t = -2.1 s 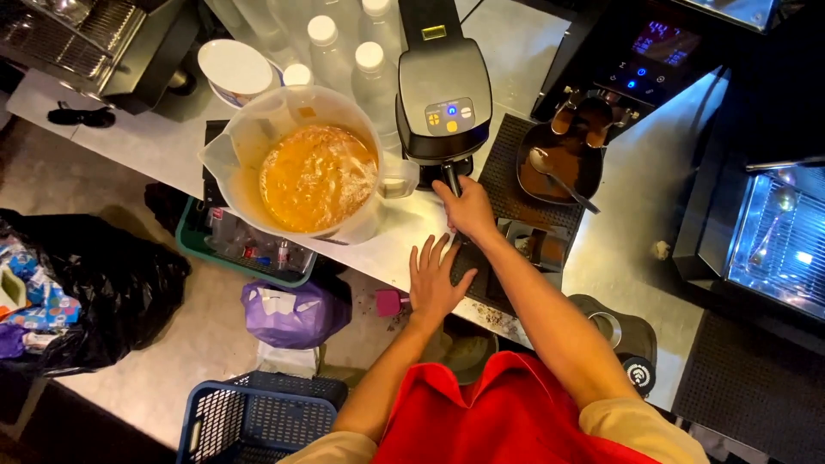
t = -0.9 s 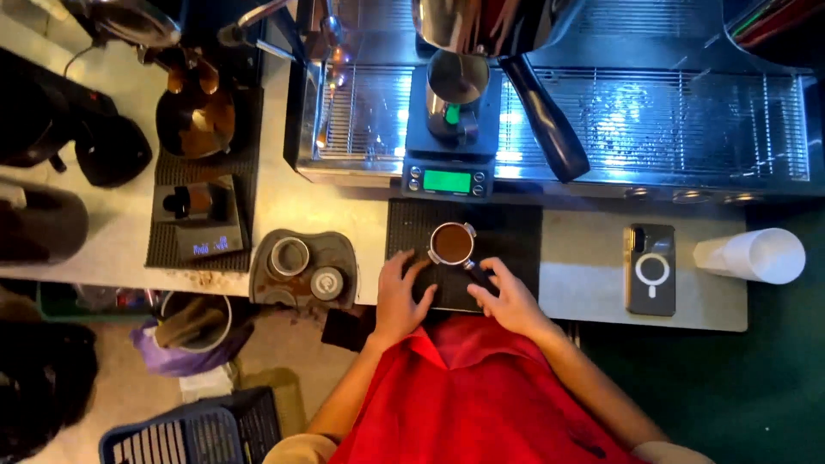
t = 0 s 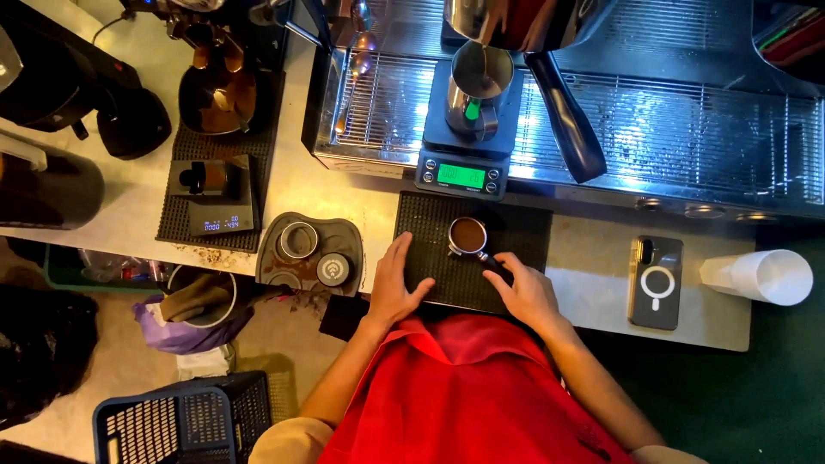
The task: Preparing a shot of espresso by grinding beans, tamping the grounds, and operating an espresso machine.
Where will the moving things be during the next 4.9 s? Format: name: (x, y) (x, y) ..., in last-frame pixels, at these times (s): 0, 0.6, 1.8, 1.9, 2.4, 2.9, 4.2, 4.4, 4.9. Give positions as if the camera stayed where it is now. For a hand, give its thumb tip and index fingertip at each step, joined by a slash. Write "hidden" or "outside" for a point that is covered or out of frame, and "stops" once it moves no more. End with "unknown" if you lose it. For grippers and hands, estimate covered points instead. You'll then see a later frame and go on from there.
black-handled portafilter: (483, 254) (466, 259) stops
left hand: (434, 279)/(411, 234) (414, 252)/(406, 224) stops
right hand: (489, 273)/(494, 262) (476, 274)/(477, 263) (472, 272)/(490, 235) (472, 273)/(490, 235) (471, 272)/(490, 235) (471, 272)/(490, 235) (473, 270)/(497, 228) (473, 271)/(494, 232) (473, 271)/(492, 232)

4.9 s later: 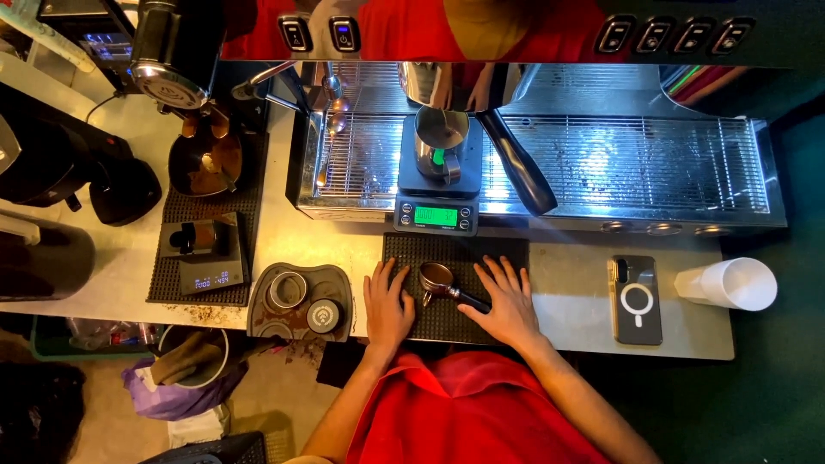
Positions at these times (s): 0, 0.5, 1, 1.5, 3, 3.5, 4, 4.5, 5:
right hand: (460, 305)/(475, 266) (458, 304)/(473, 266) (459, 306)/(477, 261) (460, 305)/(474, 269) (460, 306)/(475, 270) (463, 293)/(473, 271) (470, 287)/(476, 272) (462, 293)/(473, 271) (456, 298)/(473, 265)

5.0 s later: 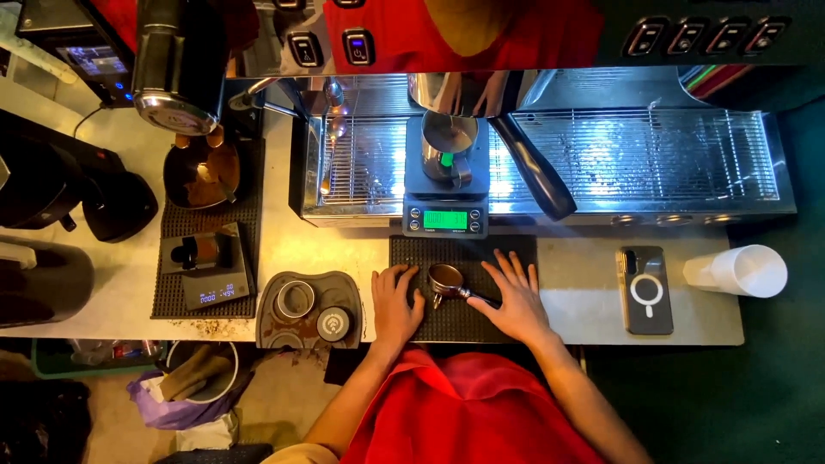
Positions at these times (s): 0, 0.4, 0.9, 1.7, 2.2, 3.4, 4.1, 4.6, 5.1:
left hand: (414, 291)/(416, 269) (415, 290)/(417, 272) (401, 278)/(394, 253) (423, 235)/(401, 202) (403, 268)/(405, 251) (419, 284)/(422, 275) stops
right hand: (468, 299)/(483, 265) (467, 298)/(482, 265) (495, 266)/(490, 252) (487, 227)/(495, 196) (498, 261)/(496, 248) (465, 299)/(480, 261) stops

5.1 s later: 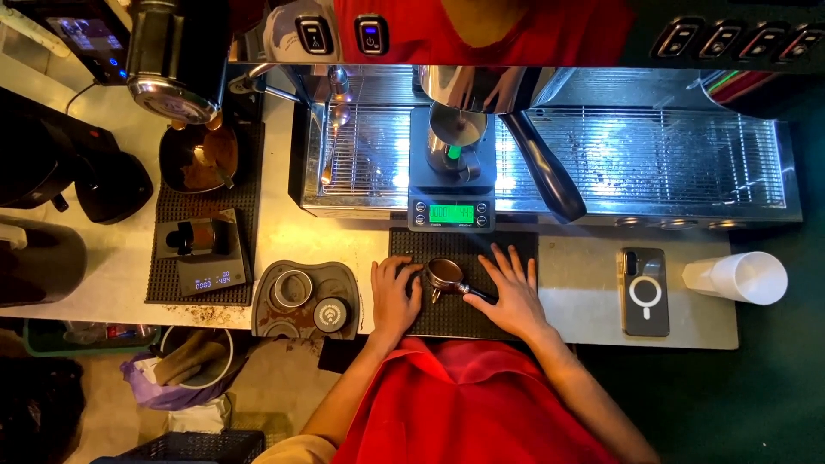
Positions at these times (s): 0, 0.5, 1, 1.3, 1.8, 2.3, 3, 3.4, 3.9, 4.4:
black-handled portafilter: (463, 287) (463, 287) (463, 287) (463, 287) (463, 287) (463, 287) (463, 287) (463, 287) (464, 292) (611, 268)
left hand: (416, 277)/(420, 269) (415, 278)/(419, 270) (414, 278)/(419, 269) (415, 277)/(419, 269) (415, 277)/(419, 269) (414, 277)/(418, 269) (413, 275)/(417, 266) (404, 262)/(402, 246) (402, 242)/(389, 224) (410, 233)/(380, 200)
right hand: (463, 295)/(479, 257) (463, 296)/(478, 259) (462, 296)/(478, 259) (462, 296)/(478, 259) (462, 296)/(477, 259) (462, 297)/(477, 259) (544, 251)/(534, 252) (642, 131)/outside (486, 320)/(490, 299) (624, 299)/(597, 299)

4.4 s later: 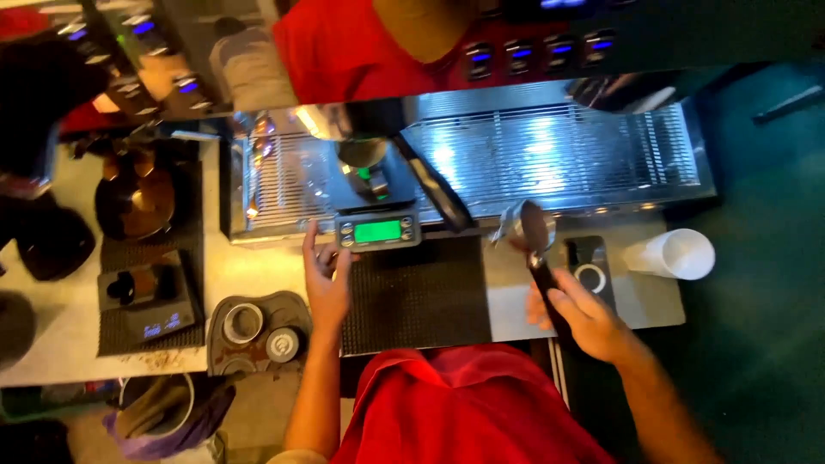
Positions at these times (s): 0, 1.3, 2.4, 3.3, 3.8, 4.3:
black-handled portafilter: (538, 262) (641, 146) (652, 159) stops
black-handled portafilter: (425, 177) (425, 177) (425, 177) (424, 172) (292, 146) (349, 188)
black scale with green display: (373, 202) (514, 184) (535, 182) stops
small steel pitcher: (365, 168) (523, 142) (545, 136) stops
left hand: (342, 252)/(309, 224) (505, 233)/(465, 191) (500, 243)/(464, 207) (427, 270)/(417, 262) (354, 297)/(360, 290) (312, 322)/(319, 315)
right hand: (548, 291)/(525, 294) (674, 144)/(632, 121) (698, 166)/(692, 156) (401, 144)/(410, 174) (283, 141)/(302, 135) (325, 206)/(336, 192)

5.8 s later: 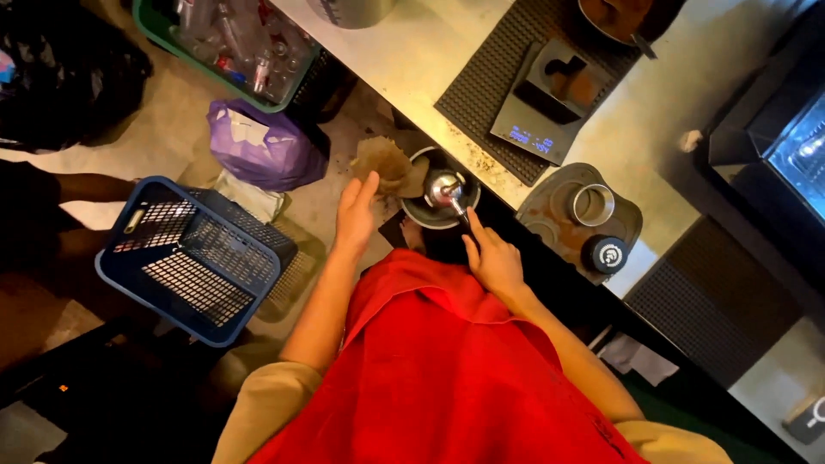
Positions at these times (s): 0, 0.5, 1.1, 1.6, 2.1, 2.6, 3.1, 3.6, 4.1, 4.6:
black-handled portafilter: (462, 211) (472, 220) (482, 224) (472, 228) (470, 221) (456, 215) (491, 247) (643, 282) (619, 232) (585, 94)
brown cleaning cloth: (388, 168) (410, 172) (448, 183) (445, 169) (429, 195) (379, 193) (404, 188) stops
metal dosing ring: (593, 204) (593, 204) (593, 204) (593, 204) (593, 204) (593, 204) (593, 204) (599, 206) (665, 204) (599, 43)
left hand: (375, 176)/(361, 181) (409, 191)/(414, 194) (458, 216)/(458, 219) (441, 229)/(465, 185) (444, 218)/(444, 202) (337, 186)/(331, 179) (517, 246)/(533, 220) (589, 229)/(629, 183) (669, 243)/(687, 157) (528, 106)/(555, 28)
right hand: (465, 239)/(467, 209) (484, 263)/(467, 242) (496, 259)/(481, 245) (479, 262)/(464, 246) (481, 246)/(462, 237) (464, 236)/(463, 210) (500, 265)/(496, 247) (684, 308)/(690, 294) (683, 257)/(677, 245) (642, 83)/(655, 86)

